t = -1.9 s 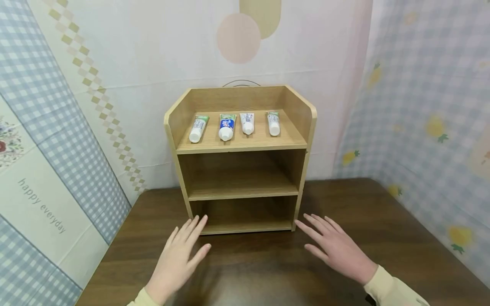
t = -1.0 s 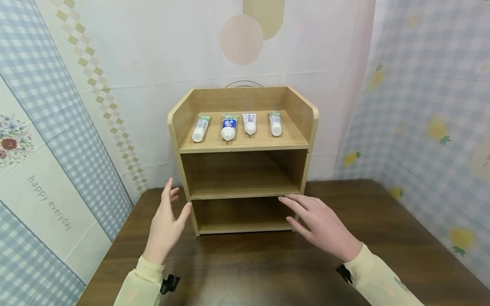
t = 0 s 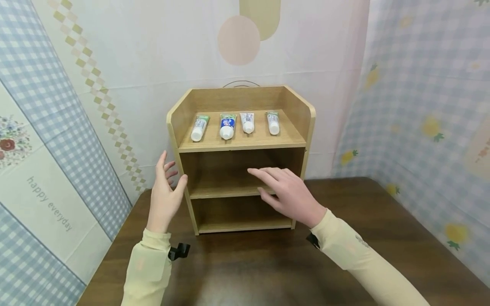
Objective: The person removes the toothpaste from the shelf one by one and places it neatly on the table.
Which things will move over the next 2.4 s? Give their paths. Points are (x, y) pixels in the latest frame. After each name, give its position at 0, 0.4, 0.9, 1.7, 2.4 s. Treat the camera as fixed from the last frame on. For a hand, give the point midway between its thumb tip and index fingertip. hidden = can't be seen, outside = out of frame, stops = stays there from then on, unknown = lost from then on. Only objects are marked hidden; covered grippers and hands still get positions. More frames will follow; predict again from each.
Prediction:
left hand: (177, 163) (180, 156) (180, 149) (178, 142) (176, 142)
right hand: (256, 180) (247, 174) (236, 156) (211, 135) (196, 132)

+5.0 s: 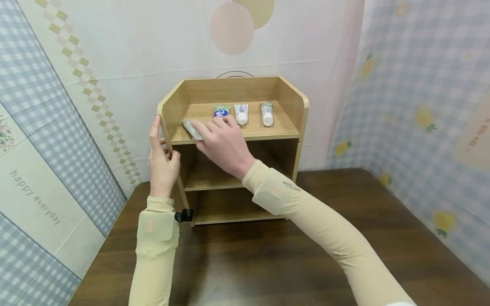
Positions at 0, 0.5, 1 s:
white toothpaste tube with green end: (193, 130) (204, 123) (212, 131)
right hand: (199, 130) (211, 125) (223, 137)

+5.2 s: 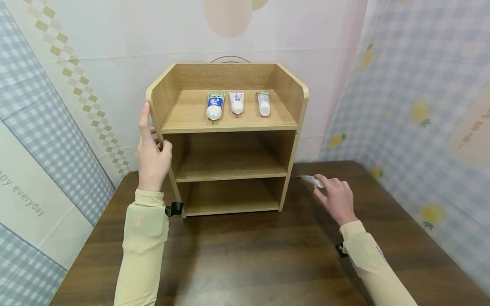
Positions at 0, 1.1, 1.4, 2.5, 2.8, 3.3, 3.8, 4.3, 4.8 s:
white toothpaste tube with green end: (312, 180) (304, 187) (302, 190) (300, 195) (300, 195) (299, 194) (299, 194) (300, 192) (300, 189)
right hand: (316, 182) (309, 190) (308, 197) (303, 205) (301, 205) (301, 208) (300, 206) (301, 204) (293, 203)

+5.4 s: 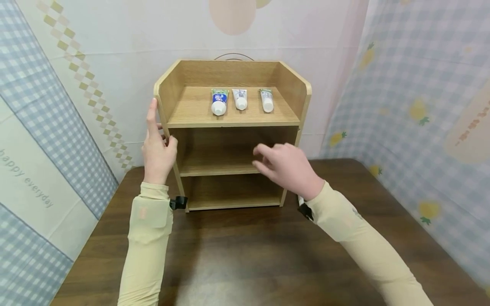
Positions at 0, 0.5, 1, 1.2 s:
right hand: (257, 160) (230, 112) (217, 103) (216, 105)

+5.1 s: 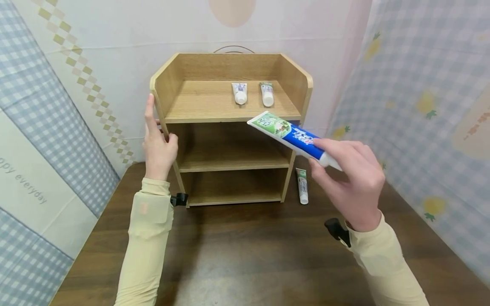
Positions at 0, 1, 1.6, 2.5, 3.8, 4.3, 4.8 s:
blue and green toothpaste tube: (294, 138) (322, 157) (341, 157) (345, 165) (342, 171) (338, 176) (336, 182)
right hand: (316, 151) (346, 173) (363, 173) (362, 177) (352, 177) (347, 181) (344, 186)

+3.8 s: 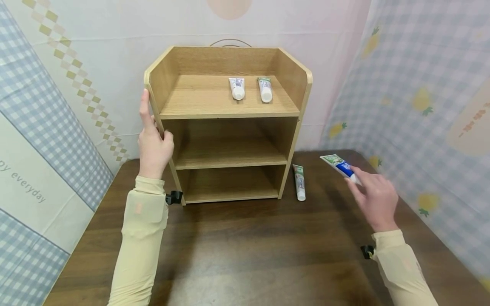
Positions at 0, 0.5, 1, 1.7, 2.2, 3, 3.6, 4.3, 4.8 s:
blue and green toothpaste tube: (341, 167) (337, 173) (334, 179) (331, 183) (327, 185) stops
right hand: (350, 174) (345, 177) (341, 182) (337, 186) (333, 191) (328, 195) (328, 196) (324, 185) (310, 176)

